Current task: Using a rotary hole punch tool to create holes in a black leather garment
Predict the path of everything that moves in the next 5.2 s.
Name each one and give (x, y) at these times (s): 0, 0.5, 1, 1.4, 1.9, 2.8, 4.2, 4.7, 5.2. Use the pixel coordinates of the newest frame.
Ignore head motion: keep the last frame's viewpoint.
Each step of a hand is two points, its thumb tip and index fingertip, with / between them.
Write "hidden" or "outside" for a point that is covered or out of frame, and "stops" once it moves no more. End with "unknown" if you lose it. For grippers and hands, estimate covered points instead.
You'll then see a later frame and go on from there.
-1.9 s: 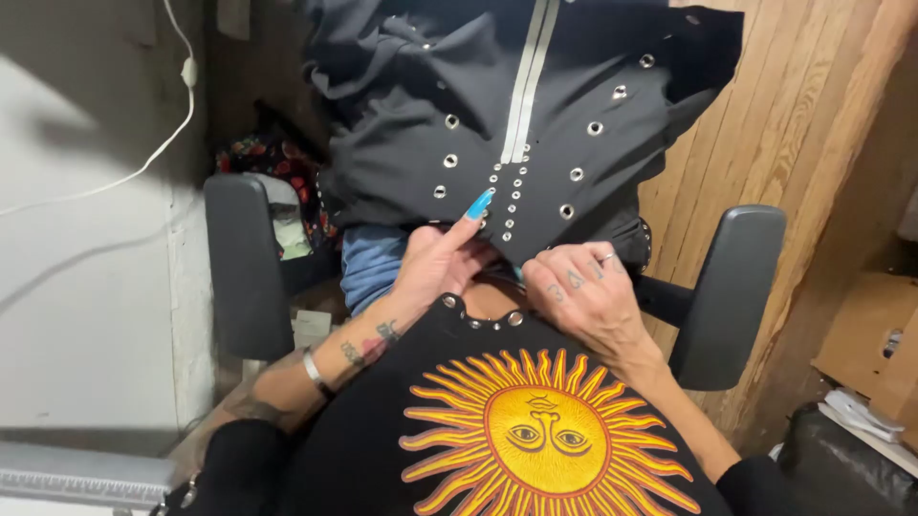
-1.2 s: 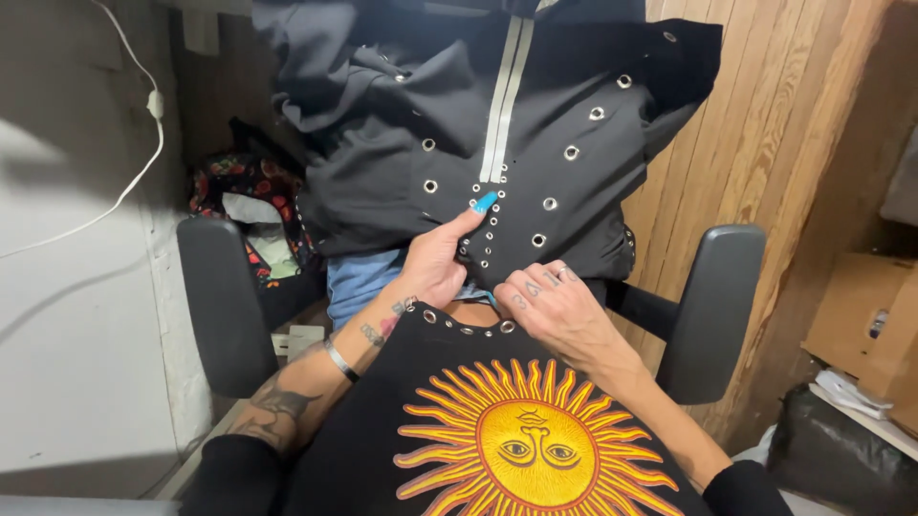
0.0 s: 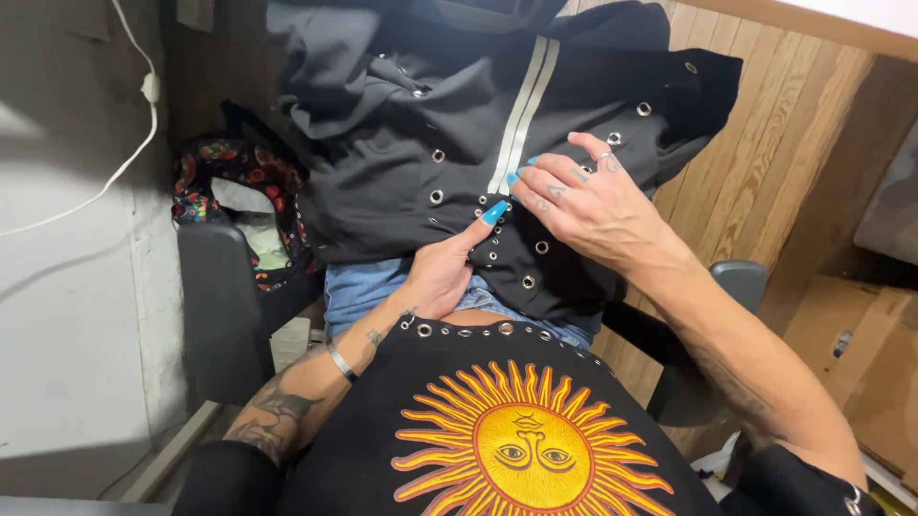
left hand: (498, 225)/(488, 216) (499, 225)/(476, 214) (505, 214)/(478, 203) (500, 221)/(474, 212) (505, 218)/(477, 210) (531, 210)/(497, 211) (507, 231)/(489, 221) (500, 238)/(489, 229) (499, 222)/(498, 220)
right hand: (522, 191)/(516, 184) (517, 190)/(515, 186) (521, 203)/(516, 197) (524, 201)/(514, 193) (527, 207)/(518, 199) (536, 179)/(525, 170) (602, 123)/(578, 140) (582, 142)/(569, 172) (605, 135)/(585, 163)

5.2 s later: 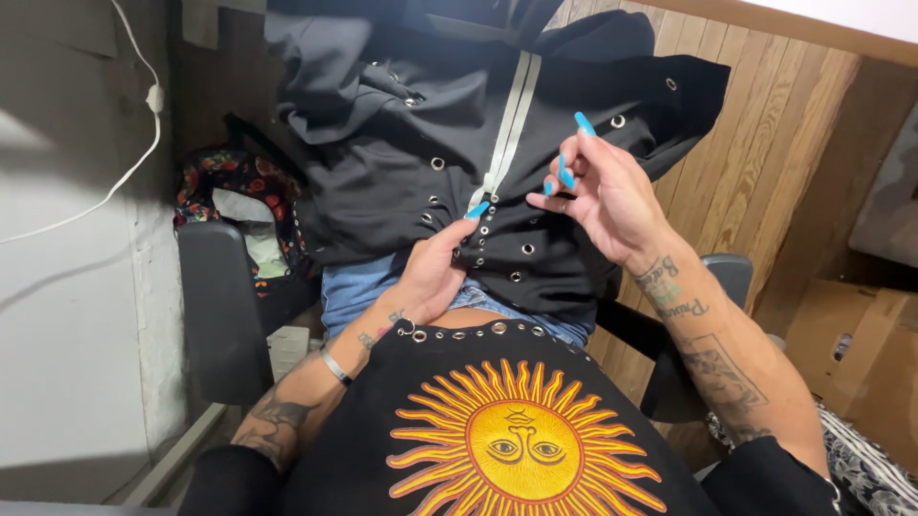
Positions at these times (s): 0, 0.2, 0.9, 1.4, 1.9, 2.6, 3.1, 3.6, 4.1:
black garment with metal eyelets: (483, 165) (485, 163) (478, 163) (475, 160) (483, 203) hidden (617, 341) (804, 430) (564, 359)
left hand: (484, 220)/(485, 219) (477, 213)/(481, 206) (466, 229)/(463, 216) (466, 228)/(465, 211) (481, 224)/(479, 215) unknown
right hand: (580, 131)/(563, 159) (568, 143)/(550, 174) (517, 192)/(512, 170) (492, 203)/(491, 181) (390, 276)/(308, 183) unknown

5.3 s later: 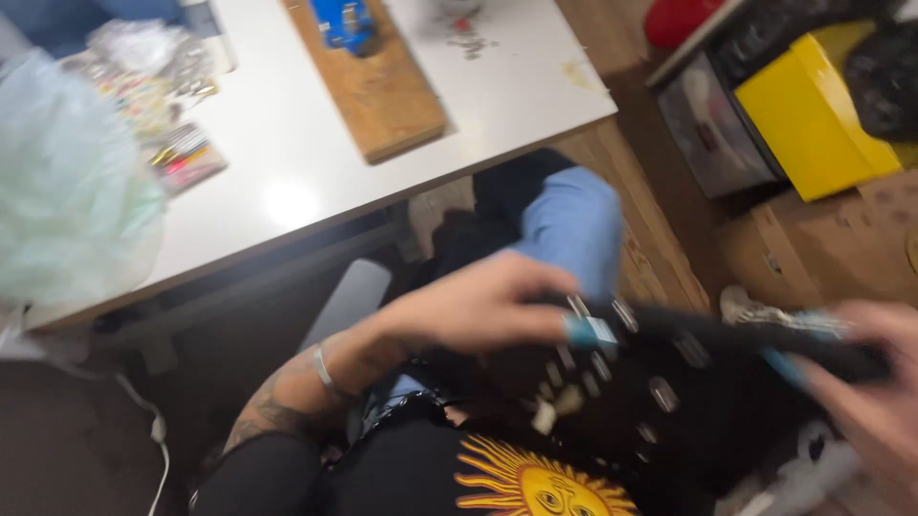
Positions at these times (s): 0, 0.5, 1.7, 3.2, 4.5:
black garment with metal eyelets: (645, 394) (534, 263) (498, 249) (660, 174) (468, 270)
left hand: (578, 329)/(581, 328) (488, 204)/(480, 219) (466, 193)/(473, 210) (617, 59)/(633, 7) (362, 269)/(372, 264)

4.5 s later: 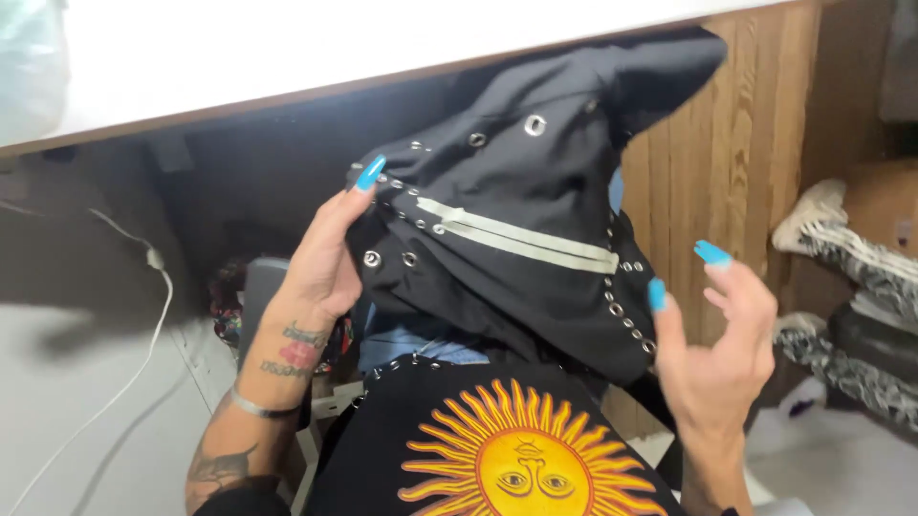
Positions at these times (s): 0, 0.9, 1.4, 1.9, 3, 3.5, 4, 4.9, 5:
black garment with metal eyelets: (524, 222) (479, 220) (474, 226) (502, 231) (530, 156) (521, 160) (519, 170) stops
left hand: (374, 186)/(392, 175) (295, 145)/(275, 192) (302, 148)/(280, 161) (393, 223)/(380, 197) (452, 172)/(449, 169) (452, 193)/(438, 202) (453, 198)/(430, 202) (454, 202)/(423, 209) (453, 200)/(435, 206)
right hand: (650, 290)/(696, 259) (428, 350)/(418, 306) (421, 330)/(415, 329) (422, 337)/(419, 343) unknown

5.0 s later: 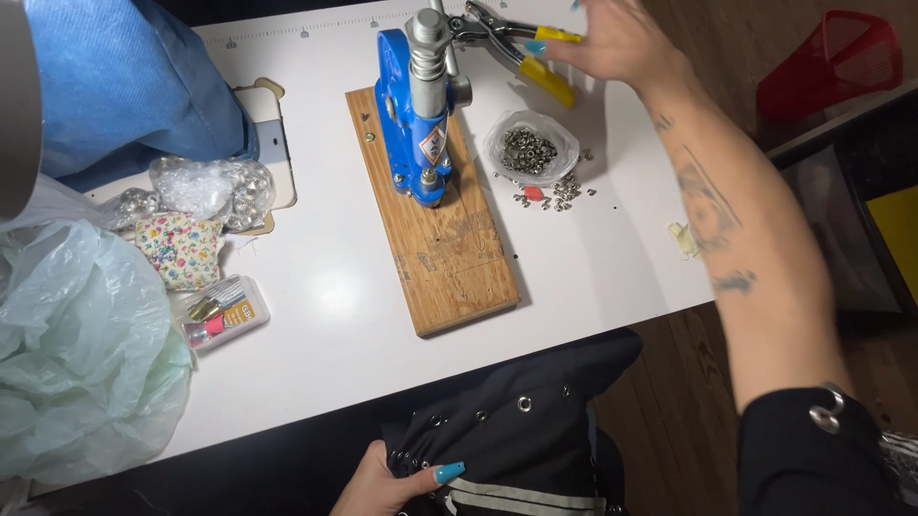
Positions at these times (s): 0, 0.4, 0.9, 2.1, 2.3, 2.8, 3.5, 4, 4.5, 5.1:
black garment with metal eyelets: (509, 441) (503, 455) (495, 470) (493, 512) outside outside (510, 509) (499, 512) (510, 511) outside
yellow-handled rotary hole punch: (514, 43) (517, 44) (706, 20) outside outside outside outside outside outside outside
left hand: (456, 471)/(442, 476) (449, 468)/(437, 468) (441, 481)/(431, 484) (420, 490)/(431, 477) (429, 499)/(434, 475) outside/(454, 500) outside/(454, 508) (456, 499)/outside (457, 502)/(411, 489) (454, 511)/(390, 508)
right hand: (533, 49)/(569, 31) (507, 70)/(560, 31) outside/(739, 19) outside outside outside/(615, 515) outside/(662, 501) outside outside outside

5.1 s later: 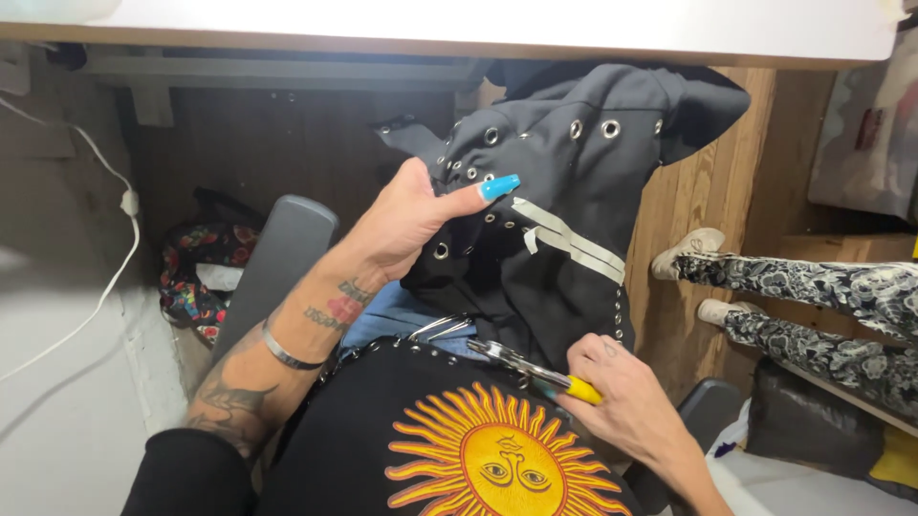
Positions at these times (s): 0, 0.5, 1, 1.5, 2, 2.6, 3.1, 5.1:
black garment with metal eyelets: (556, 218) (599, 219) (581, 230) (603, 194) (599, 199) (575, 200) (547, 219) (558, 212)
yellow-handled rotary hole punch: (538, 371) (571, 342) (571, 342) (571, 342) (571, 342) (571, 342) (547, 359) outside
left hand: (506, 188)/(421, 180) (554, 189)/(469, 191) (562, 193)/(566, 180) (609, 223)/(564, 152) (585, 202)/(585, 200) (512, 171)/(476, 199) (469, 190)/(435, 216) (551, 139)/(533, 156)
right hand: (555, 396)/(580, 386) (657, 295)/(675, 276) (585, 190)/(598, 187) (618, 179)/(625, 168) (631, 178)/(642, 175) (597, 294)/(622, 286) (544, 379)/(579, 376) outside

